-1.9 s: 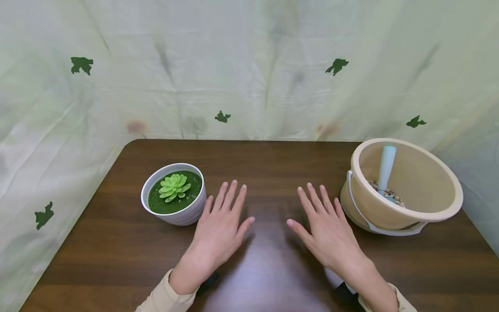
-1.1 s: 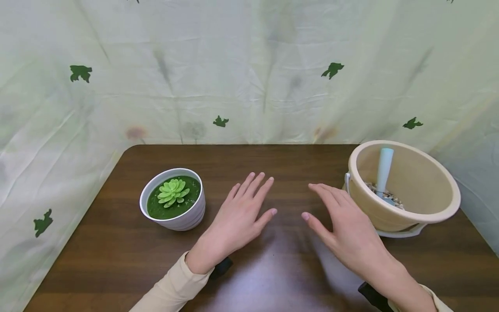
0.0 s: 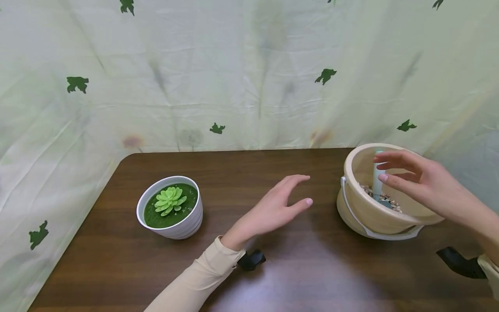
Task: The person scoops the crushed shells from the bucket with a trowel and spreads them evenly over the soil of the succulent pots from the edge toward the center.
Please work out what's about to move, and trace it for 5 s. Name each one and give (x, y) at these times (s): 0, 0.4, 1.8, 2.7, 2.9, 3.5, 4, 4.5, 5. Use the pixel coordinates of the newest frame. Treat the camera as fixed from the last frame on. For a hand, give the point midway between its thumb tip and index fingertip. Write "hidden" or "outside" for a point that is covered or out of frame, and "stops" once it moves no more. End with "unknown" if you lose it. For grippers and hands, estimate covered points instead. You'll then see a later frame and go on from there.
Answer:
light blue trowel: (377, 186) (377, 186) (381, 184) (389, 158) (388, 161) (384, 177) (382, 178) (381, 179) (380, 181)
left hand: (304, 188) (320, 185) (353, 173) stops
right hand: (370, 169) (378, 158) (375, 158) (400, 144) (396, 147) (387, 153) (385, 154) stops

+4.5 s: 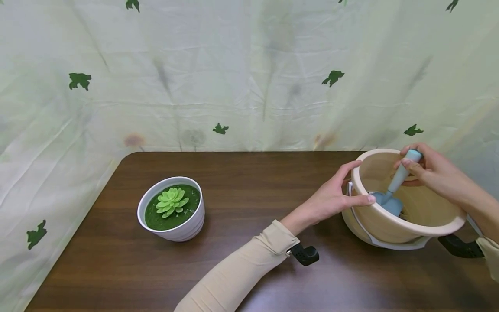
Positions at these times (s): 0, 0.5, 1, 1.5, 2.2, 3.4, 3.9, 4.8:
light blue trowel: (394, 185) (392, 188) (393, 187) (400, 186) (424, 174) (432, 174) (417, 172) (388, 170)
scoop of crushed shells: hidden hidden hidden hidden (387, 187) (391, 176) (377, 175) (347, 171)
left hand: (360, 179) (360, 179) (360, 179) (360, 179) (360, 179) (353, 181) (335, 192) (298, 217)
right hand: (393, 158) (390, 160) (393, 161) (403, 154) (448, 145) (465, 156) unknown

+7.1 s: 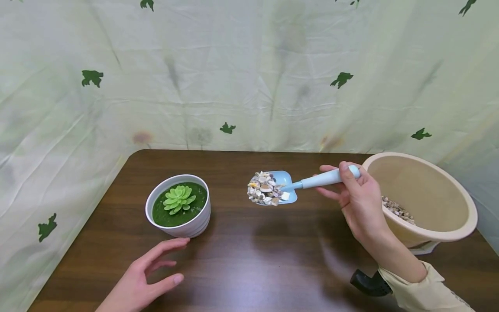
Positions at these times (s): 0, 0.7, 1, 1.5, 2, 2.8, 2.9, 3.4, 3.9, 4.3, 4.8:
light blue trowel: (302, 184) (288, 189) (284, 190) (279, 189) (273, 186) (266, 180) (264, 180) (253, 178) (246, 178) stops
scoop of crushed shells: (265, 189) (253, 195) (250, 196) (246, 196) (240, 192) (232, 186) (230, 186) (222, 184) (215, 185) stops
left hand: (177, 258) (144, 227) (147, 214) (158, 205) stops
right hand: (333, 167) (314, 171) (310, 172) (305, 171) (300, 168) (293, 163) (290, 162) (277, 160) (268, 161) (266, 163) (263, 161)

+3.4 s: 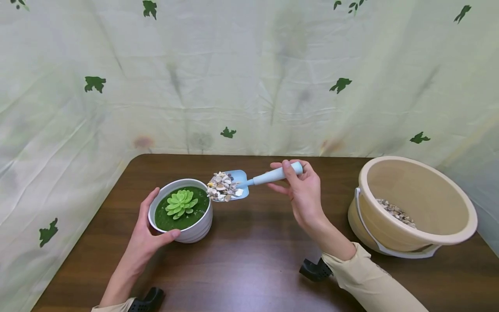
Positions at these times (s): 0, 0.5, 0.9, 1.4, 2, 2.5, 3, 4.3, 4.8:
light blue trowel: (254, 181) (247, 181) (245, 183) (243, 181) (238, 175) stops
scoop of crushed shells: (223, 187) (216, 189) (215, 191) (214, 189) (210, 184) (210, 185) (209, 186) (211, 187) (211, 189)
right hand: (278, 164) (269, 165) (267, 167) (263, 165) (256, 159) (256, 160) (256, 160) (252, 163) (254, 164)

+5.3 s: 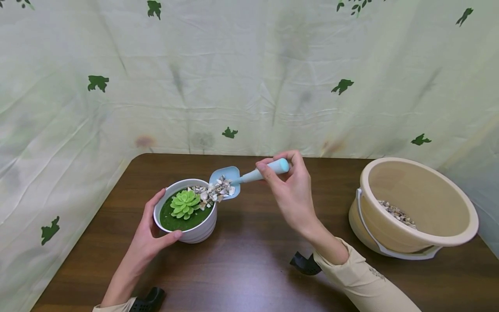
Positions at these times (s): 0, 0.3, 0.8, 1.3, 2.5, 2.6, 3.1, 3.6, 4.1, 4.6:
right hand: (258, 164) (259, 165) (259, 166) (259, 166) (257, 166) (256, 166) (255, 168) (254, 168) (248, 173) (247, 175)

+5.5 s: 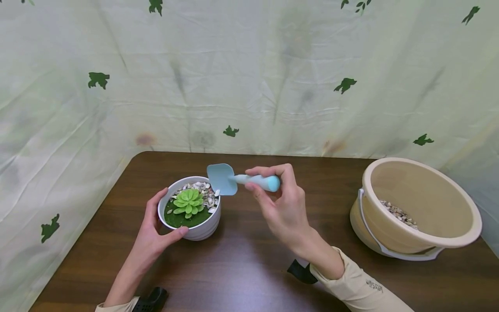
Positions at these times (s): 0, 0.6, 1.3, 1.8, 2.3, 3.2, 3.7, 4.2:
light blue trowel: (239, 179) (249, 172) (281, 169) (302, 168) (323, 167) (391, 154) (423, 144) (443, 151)
left hand: (171, 207) (170, 206) (168, 208) (155, 224) (168, 252) (241, 246) (265, 233) (295, 223)
right hand: (248, 183) (265, 173) (306, 160) (328, 158) (353, 156) (433, 136) (470, 126) (480, 120)

